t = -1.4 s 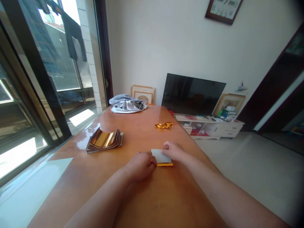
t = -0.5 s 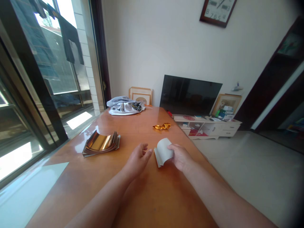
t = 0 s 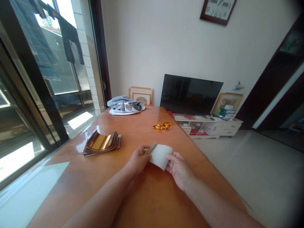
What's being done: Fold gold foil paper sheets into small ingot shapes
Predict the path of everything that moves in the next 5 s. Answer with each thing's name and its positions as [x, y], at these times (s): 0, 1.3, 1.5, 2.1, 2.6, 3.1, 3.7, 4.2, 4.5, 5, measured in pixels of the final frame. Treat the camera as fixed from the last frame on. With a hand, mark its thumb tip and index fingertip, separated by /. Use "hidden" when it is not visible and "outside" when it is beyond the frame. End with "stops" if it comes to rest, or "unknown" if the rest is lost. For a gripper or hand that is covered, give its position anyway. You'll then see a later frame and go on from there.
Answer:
gold foil paper sheet with white back: [160, 156] [153, 165] [152, 161] [152, 164] [152, 163] [153, 162] stops
left hand: [151, 156]/[151, 149] [145, 165]/[150, 167] [147, 160]/[150, 165] [146, 158]/[149, 160] [141, 159]/[146, 159] [144, 169]/[148, 170] [151, 159]/[145, 167] [146, 161]/[148, 160] [148, 161]/[148, 166] [151, 162]/[148, 167]
right hand: [167, 156]/[169, 152] [163, 165]/[160, 167] [160, 164]/[157, 166] [160, 169]/[157, 167] [163, 170]/[157, 168] [164, 166]/[160, 165] [159, 160]/[160, 159] [158, 156]/[159, 152] [159, 155]/[161, 154] [159, 161]/[158, 160]

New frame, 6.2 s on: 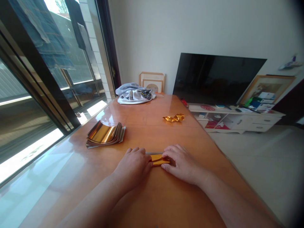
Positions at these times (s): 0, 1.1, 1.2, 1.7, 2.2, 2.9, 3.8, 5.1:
left hand: [152, 163]/[148, 166] [153, 164]/[157, 166] [153, 164]/[157, 165] [156, 160]/[156, 165] [152, 155]/[153, 153] [154, 155]/[154, 155] [154, 155]/[156, 159] [146, 158]/[150, 162]
right hand: [165, 166]/[164, 160] [172, 155]/[168, 156] [172, 154]/[169, 156] [167, 157]/[168, 163] [166, 157]/[167, 156] [167, 157]/[168, 155] [167, 157]/[167, 153] [166, 158]/[162, 158]

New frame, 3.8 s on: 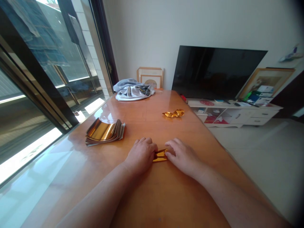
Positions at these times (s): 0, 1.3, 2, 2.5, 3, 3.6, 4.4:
left hand: [154, 151]/[157, 154] [147, 154]/[151, 158] [152, 155]/[153, 158] [155, 158]/[153, 162] stops
right hand: [168, 153]/[167, 149] [167, 154]/[163, 153] [167, 156]/[165, 156] [167, 157]/[165, 157] [173, 157]/[165, 151] [163, 175]/[161, 164] [166, 162]/[164, 155]

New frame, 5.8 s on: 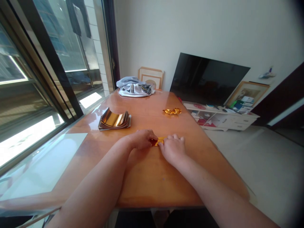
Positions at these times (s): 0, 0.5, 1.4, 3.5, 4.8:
left hand: [151, 145]/[156, 146] [150, 144]/[158, 145] [151, 143]/[159, 143] [150, 144]/[153, 146] [157, 140]/[157, 139]
right hand: [161, 142]/[165, 144] [157, 143]/[165, 143] [151, 145]/[162, 142] [165, 137]/[163, 137] [166, 137]/[164, 136]

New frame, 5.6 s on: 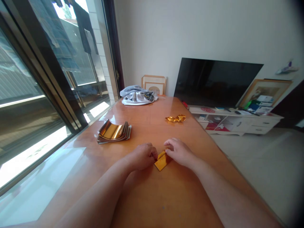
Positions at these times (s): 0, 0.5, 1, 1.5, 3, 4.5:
left hand: [152, 159]/[157, 161] [154, 163]/[155, 159] [153, 160]/[158, 163] [152, 162]/[157, 163] [153, 161]/[156, 162] [154, 158]/[154, 155]
right hand: [170, 151]/[166, 147] [167, 167]/[166, 164] [165, 169]/[163, 166] [164, 169]/[163, 165] [163, 161]/[162, 164] [163, 156]/[165, 159]

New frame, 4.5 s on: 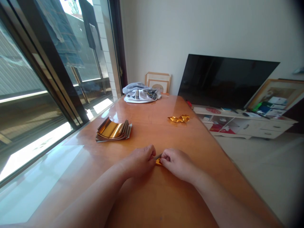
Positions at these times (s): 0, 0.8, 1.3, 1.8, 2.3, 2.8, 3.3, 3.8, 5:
gold foil paper sheet with white back: [159, 160] [158, 160] [158, 160] [158, 161] [159, 161] [160, 162] [162, 161] [165, 158] [163, 158]
left hand: [153, 161]/[153, 158] [152, 163]/[153, 159] [153, 161]/[153, 159] [153, 160]/[154, 159] [153, 161]/[156, 159] [154, 161]/[159, 162] stops
right hand: [163, 160]/[165, 163] [163, 159]/[165, 163] [163, 159]/[165, 163] [164, 160]/[165, 163] [163, 160]/[165, 160] [161, 159]/[165, 160] [168, 161]/[165, 163] [169, 174]/[159, 167] [165, 170]/[159, 169]

